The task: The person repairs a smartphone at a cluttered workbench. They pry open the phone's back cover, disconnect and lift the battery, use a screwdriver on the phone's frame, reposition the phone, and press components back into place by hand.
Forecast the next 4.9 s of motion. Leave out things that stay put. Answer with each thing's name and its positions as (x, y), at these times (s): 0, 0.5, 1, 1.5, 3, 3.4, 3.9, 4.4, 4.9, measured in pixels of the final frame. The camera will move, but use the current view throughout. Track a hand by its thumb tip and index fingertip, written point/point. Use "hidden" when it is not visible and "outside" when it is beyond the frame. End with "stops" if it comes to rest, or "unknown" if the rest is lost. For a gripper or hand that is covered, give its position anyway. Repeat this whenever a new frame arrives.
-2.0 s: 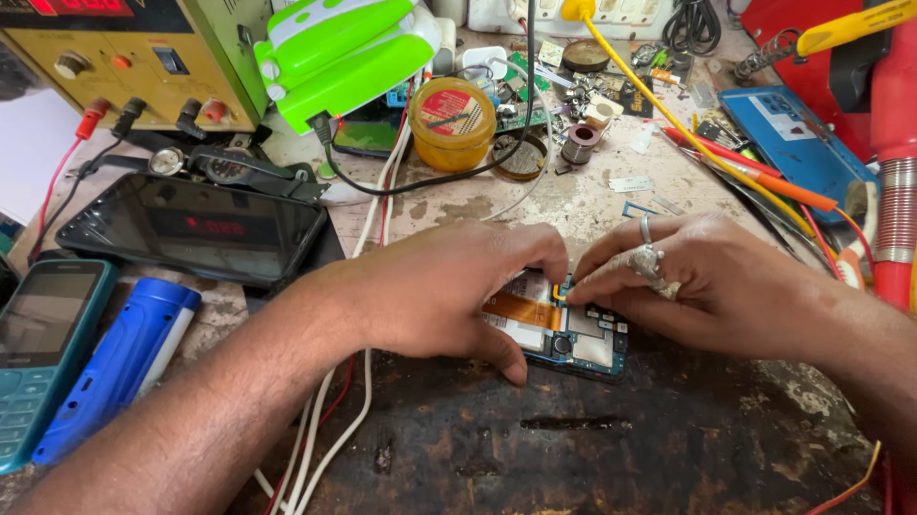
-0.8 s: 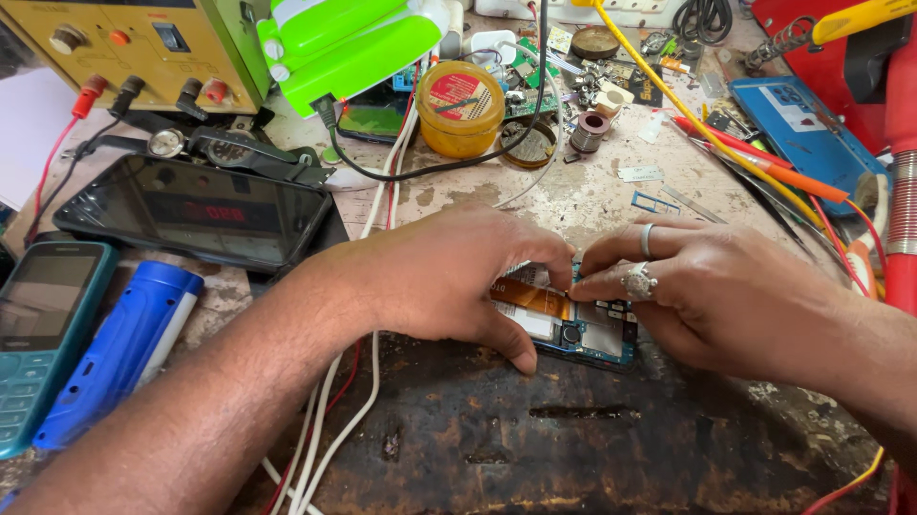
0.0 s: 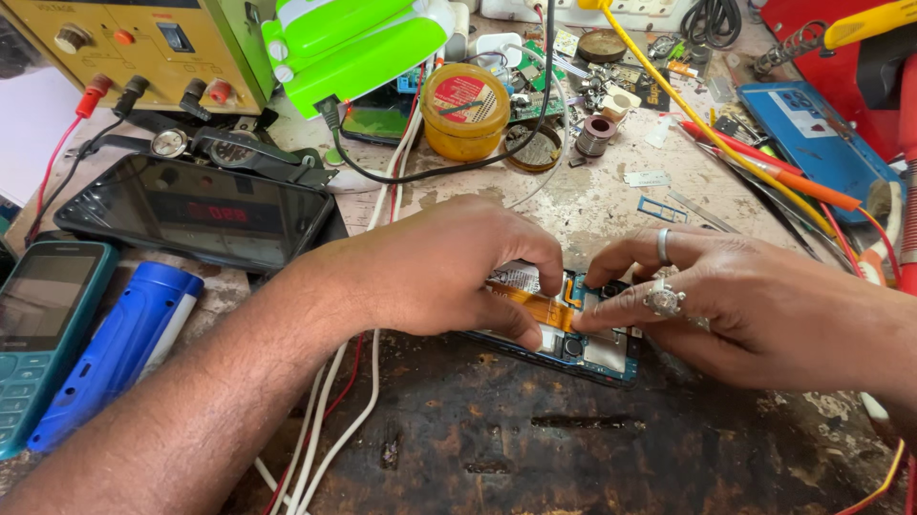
left hand: (533, 350)/(543, 297) (543, 332)/(544, 298) (545, 331)/(544, 294) (545, 341)/(546, 298) (547, 331)/(542, 297) (541, 326)/(542, 296) (544, 319)/(549, 285) (546, 333)/(551, 299) (543, 338)/(546, 300)
right hand: (659, 338)/(574, 330) (651, 351)/(591, 337) (660, 337)/(579, 325) (662, 342)/(583, 330) (645, 344)/(587, 327) (654, 334)/(579, 322) (629, 350)/(568, 327) (643, 344)/(581, 332) (647, 344)/(583, 330)

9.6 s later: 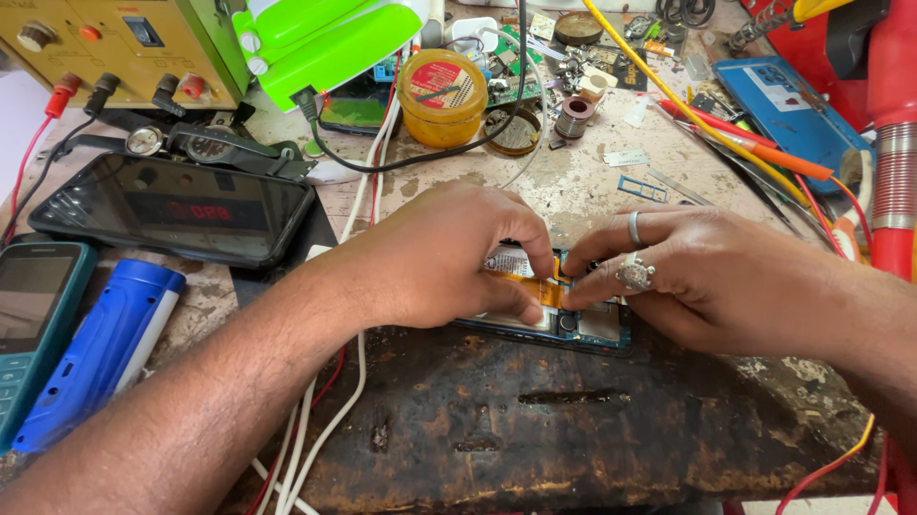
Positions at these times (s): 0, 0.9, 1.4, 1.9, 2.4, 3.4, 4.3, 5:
opened smartphone with exposed circuit board: (547, 298) (548, 297) (547, 297) (547, 301) (546, 299) (542, 303) (541, 303) (525, 299)
left hand: (533, 322)/(537, 277) (536, 316)/(530, 281) (532, 313)/(533, 278) (532, 316)/(530, 283) (516, 308)/(511, 273) (526, 319)/(540, 301) (522, 323)/(534, 318) (537, 371)/(514, 349)
right hand: (643, 306)/(566, 308) (640, 305)/(569, 298) (634, 310)/(564, 302) (632, 320)/(568, 308) (602, 385)/(561, 259) (599, 383)/(550, 278) (590, 382)/(545, 272) (601, 375)/(556, 265)

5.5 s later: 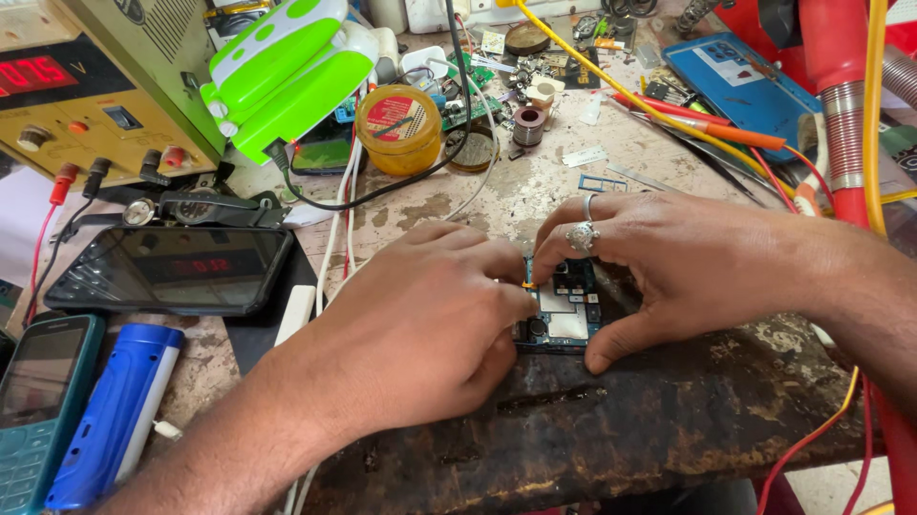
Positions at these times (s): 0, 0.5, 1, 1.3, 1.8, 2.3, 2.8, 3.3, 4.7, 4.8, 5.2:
black plastic motherboard cover: hidden hidden hidden (662, 231) (672, 229) (680, 226) (690, 219) (675, 259) hidden hidden hidden
left hand: (494, 346)/(500, 329) (493, 349)/(518, 323) (510, 336)/(537, 320) (505, 303)/(520, 282) (537, 348)/(523, 302) (531, 360)/(513, 270) (523, 366)/(513, 250) (529, 330)/(530, 223) (551, 326)/(562, 216) stops
right hand: (585, 380)/(531, 275) (579, 381)/(526, 280) (578, 381)/(558, 289) (601, 274)/(574, 245) (590, 308)/(589, 282) (668, 241)/(682, 173) (678, 235)/(711, 178) (637, 260)/(620, 214) (588, 333)/(577, 317) (581, 329)/(573, 318) (584, 316)/(576, 304)

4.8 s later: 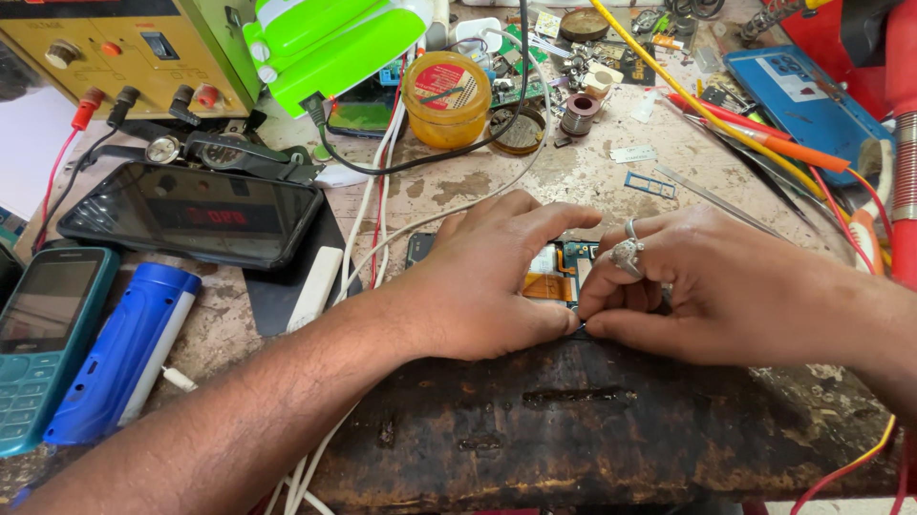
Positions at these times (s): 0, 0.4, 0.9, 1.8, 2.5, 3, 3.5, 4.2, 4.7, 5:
black plastic motherboard cover: hidden hidden hidden hidden hidden (718, 288) (718, 288) (704, 270) (702, 275) (707, 279)
left hand: (566, 325)/(594, 217) (565, 325)/(591, 215) (565, 324)/(589, 216) (563, 320)/(582, 236) (561, 320)/(582, 235) (571, 322)/(583, 219) (556, 351)/(558, 260) (556, 358)/(564, 250) (553, 356)/(556, 260) (608, 380)/(626, 258)
right hand: (600, 332)/(592, 320) (604, 319)/(596, 306) (589, 324)/(592, 313) (588, 322)/(594, 317) (591, 321)/(598, 315) (631, 233)/(623, 229) (630, 240)/(623, 222) (715, 316)/(655, 228) (705, 325)/(653, 237) (721, 340)/(648, 232)

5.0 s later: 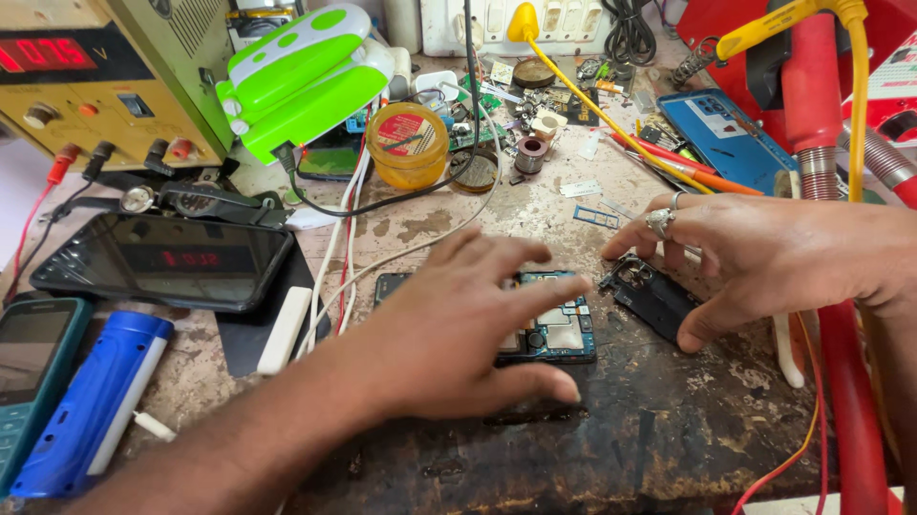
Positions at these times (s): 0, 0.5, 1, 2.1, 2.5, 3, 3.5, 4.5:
opened smartphone with exposed circuit board: (499, 316) (495, 319) (508, 318) (516, 318) (521, 318) (514, 319) (505, 319) (492, 316)
black plastic motherboard cover: (655, 298) (666, 298) (560, 314) (562, 312) (562, 312) (565, 315) stops
left hand: (570, 397)/(581, 281) (570, 408)/(582, 310) (525, 379)/(528, 260) (518, 383)/(536, 297) (520, 374)/(519, 273) (538, 398)/(544, 319) (550, 388)/(544, 321) (569, 366)/(541, 307)
right hand: (676, 353)/(607, 254) (661, 297)/(633, 253) (577, 290)/(543, 267) (586, 366)/(527, 255) (585, 369)/(540, 263) (594, 368)/(559, 258) (595, 368)/(594, 349) (609, 229)/(600, 221)

